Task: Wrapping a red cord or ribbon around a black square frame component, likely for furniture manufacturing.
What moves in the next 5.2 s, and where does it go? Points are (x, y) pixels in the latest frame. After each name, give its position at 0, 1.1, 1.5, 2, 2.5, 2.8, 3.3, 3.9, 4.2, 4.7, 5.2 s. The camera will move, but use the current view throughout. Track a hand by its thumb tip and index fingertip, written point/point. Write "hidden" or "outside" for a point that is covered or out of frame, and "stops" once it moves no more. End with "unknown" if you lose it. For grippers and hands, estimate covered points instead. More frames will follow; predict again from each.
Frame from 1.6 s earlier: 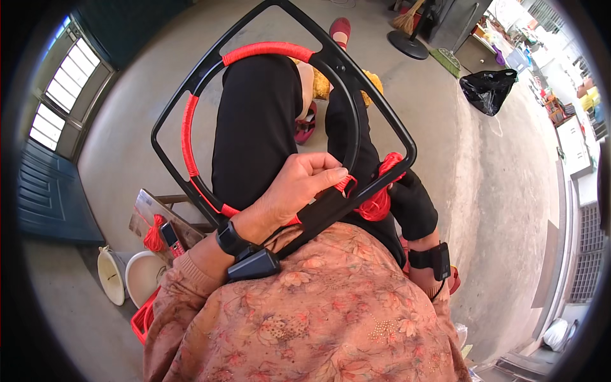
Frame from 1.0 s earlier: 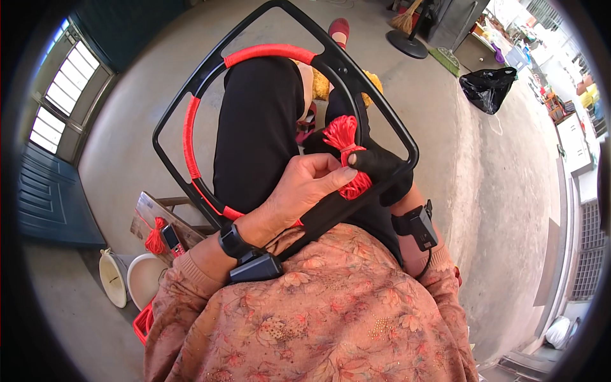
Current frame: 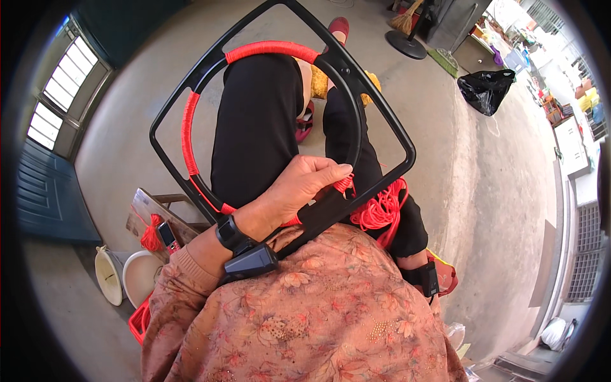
black square frame with inner ring: (274, 133) (271, 136) (268, 132) (273, 130) (271, 133) (271, 132) (269, 134) (265, 134) (275, 125) (268, 143) (269, 144)
red cord bundle: (381, 205) (361, 215) (382, 213) (384, 200) (373, 221) (373, 226) (369, 228) (362, 233) (366, 231) (369, 235) (369, 239)
left hand: (346, 166)/(347, 183) (340, 173)/(340, 180) (336, 171)/(338, 177) outside unknown
right hand: (391, 199)/(386, 178) (349, 207)/(351, 181) (378, 188)/(379, 184) (358, 205)/(360, 201) (357, 205)/(358, 201) (358, 205)/(359, 199) (348, 207)/(350, 204) (343, 210)/(344, 206) (346, 208)/(348, 197) (348, 217)/(351, 207) (350, 228)/(351, 212)

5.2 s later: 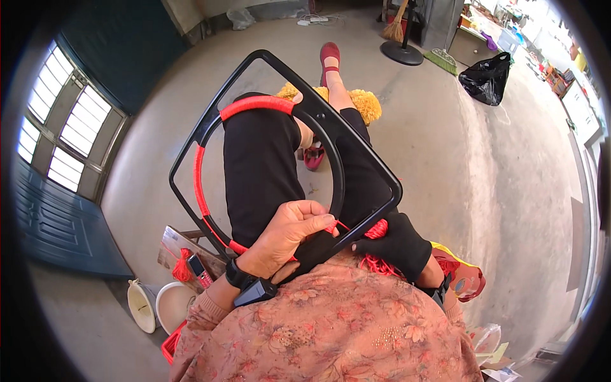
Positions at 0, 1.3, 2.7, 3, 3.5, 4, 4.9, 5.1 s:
black square frame with inner ring: (273, 178) (298, 171) (292, 169) (292, 170) (291, 169) stops
red cord bundle: (376, 252) (388, 221) (447, 232) (385, 209) (363, 200) (456, 230) (353, 199) (360, 198)
left hand: (331, 216)/(331, 222) (355, 217)/(352, 220) (353, 204)/(352, 211) (351, 210)/(350, 217) (346, 199)/(352, 213) (345, 200)/(352, 218) (353, 208)/(349, 217) (345, 200)/(348, 214)
right hand: (357, 244)/(357, 229) (392, 217)/(387, 196) (458, 210)/(444, 210) (404, 200)/(391, 185) (382, 198)/(366, 190) (452, 207)/(445, 203) (356, 190)/(344, 180) (365, 193)/(360, 181)

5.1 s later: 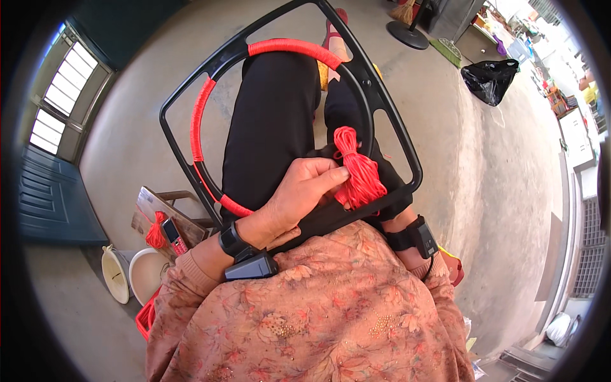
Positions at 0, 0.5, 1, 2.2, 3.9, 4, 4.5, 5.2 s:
red cord bundle: (356, 171) (449, 209) (420, 189) (438, 179) (341, 167) (342, 165) (384, 143) (402, 207)
right hand: (362, 166)/(357, 153) (450, 189)/(442, 176) (432, 178)/(418, 171) (441, 167)/(426, 162) (404, 165)/(391, 150) (403, 164)/(387, 150) (408, 160)/(400, 151) (417, 209)/(418, 204)

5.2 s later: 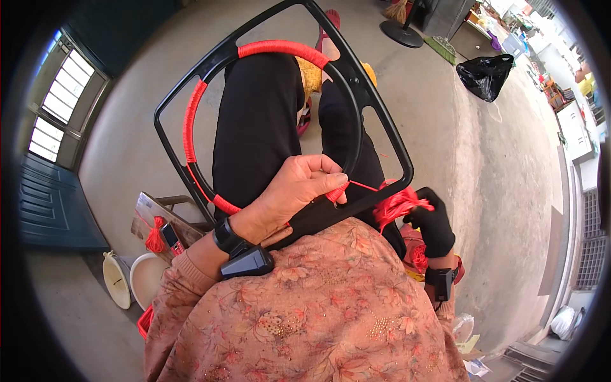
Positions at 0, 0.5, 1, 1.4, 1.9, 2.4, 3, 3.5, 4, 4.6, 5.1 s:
red cord bundle: (398, 204) (420, 198) (362, 168) (344, 174) (431, 176) (466, 208) (347, 169) (355, 167) (452, 220) (371, 173) (351, 170)
left hand: (344, 174)/(341, 183) (338, 173)/(334, 181) (340, 181)/(335, 186) (339, 168)/(347, 180) (334, 167)/(347, 187) (340, 170)/(340, 176) (341, 177)/(340, 186) (331, 163)/(343, 180) (331, 164)/(342, 183) (341, 177)/(339, 184) (334, 161)/(340, 182)
right hand: (414, 206)/(414, 201) (429, 206)/(430, 193) (365, 171)/(363, 149) (346, 161)/(328, 141) (435, 161)/(424, 151) (472, 193)/(462, 189) (359, 165)/(349, 144) (384, 161)/(367, 155) (451, 197)/(445, 195) (385, 167)/(376, 149) (373, 147)/(356, 136)

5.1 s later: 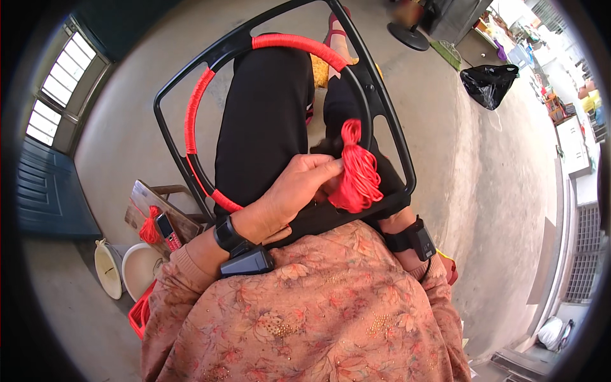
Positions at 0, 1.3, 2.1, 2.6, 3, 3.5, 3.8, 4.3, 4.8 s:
red cord bundle: (356, 170) (387, 189) (455, 209) (377, 173) (360, 190) (368, 207) (343, 174) (346, 160) (438, 222)
left hand: (342, 161)/(347, 182) (348, 170)/(348, 177) (348, 170)/(346, 174) (344, 176)/(342, 183) (343, 174)/(346, 183) (341, 179)/(340, 184) (352, 180)/(354, 179) (331, 159)/(349, 178) (345, 169)/(350, 187)
right hand: (381, 149)/(363, 137) (403, 176)/(390, 164) (467, 198)/(457, 194) (375, 174)/(367, 152) (363, 157)/(351, 144) (378, 194)/(367, 180) (362, 176)/(358, 146) (393, 138)/(368, 124) (451, 189)/(435, 189)

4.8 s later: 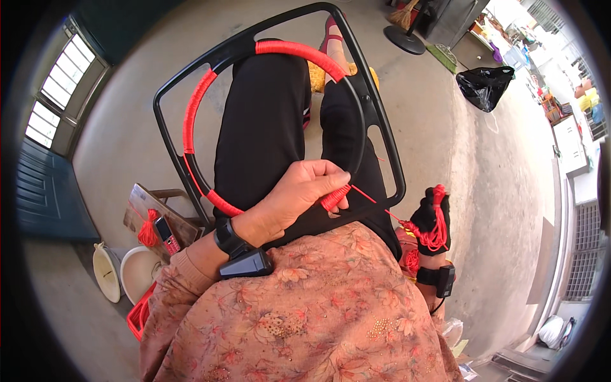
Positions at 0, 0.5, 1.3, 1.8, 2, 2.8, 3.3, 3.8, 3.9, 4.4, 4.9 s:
red cord bundle: (434, 223) (368, 181) (381, 150) (417, 215) (401, 198) (372, 173) (358, 174) (349, 177) (347, 177) (349, 178) (355, 178)
left hand: (341, 171)/(346, 189) (341, 180)/(339, 188) (335, 166)/(347, 186) (347, 174)/(344, 184) (345, 174)/(343, 183) (345, 180)/(341, 186) (348, 185)/(349, 179) (353, 185)/(352, 178) (353, 185)/(351, 177) (352, 185)/(351, 176) (348, 183)/(347, 180)
right hand: (447, 189)/(430, 190) (372, 188)/(364, 162) (414, 146)/(393, 137) (430, 194)/(409, 186) (414, 181)/(396, 175) (373, 194)/(382, 166) (360, 172)/(346, 143) (356, 178)/(327, 157) (356, 177)/(326, 157) (361, 174)/(329, 152) (372, 172)/(338, 155)

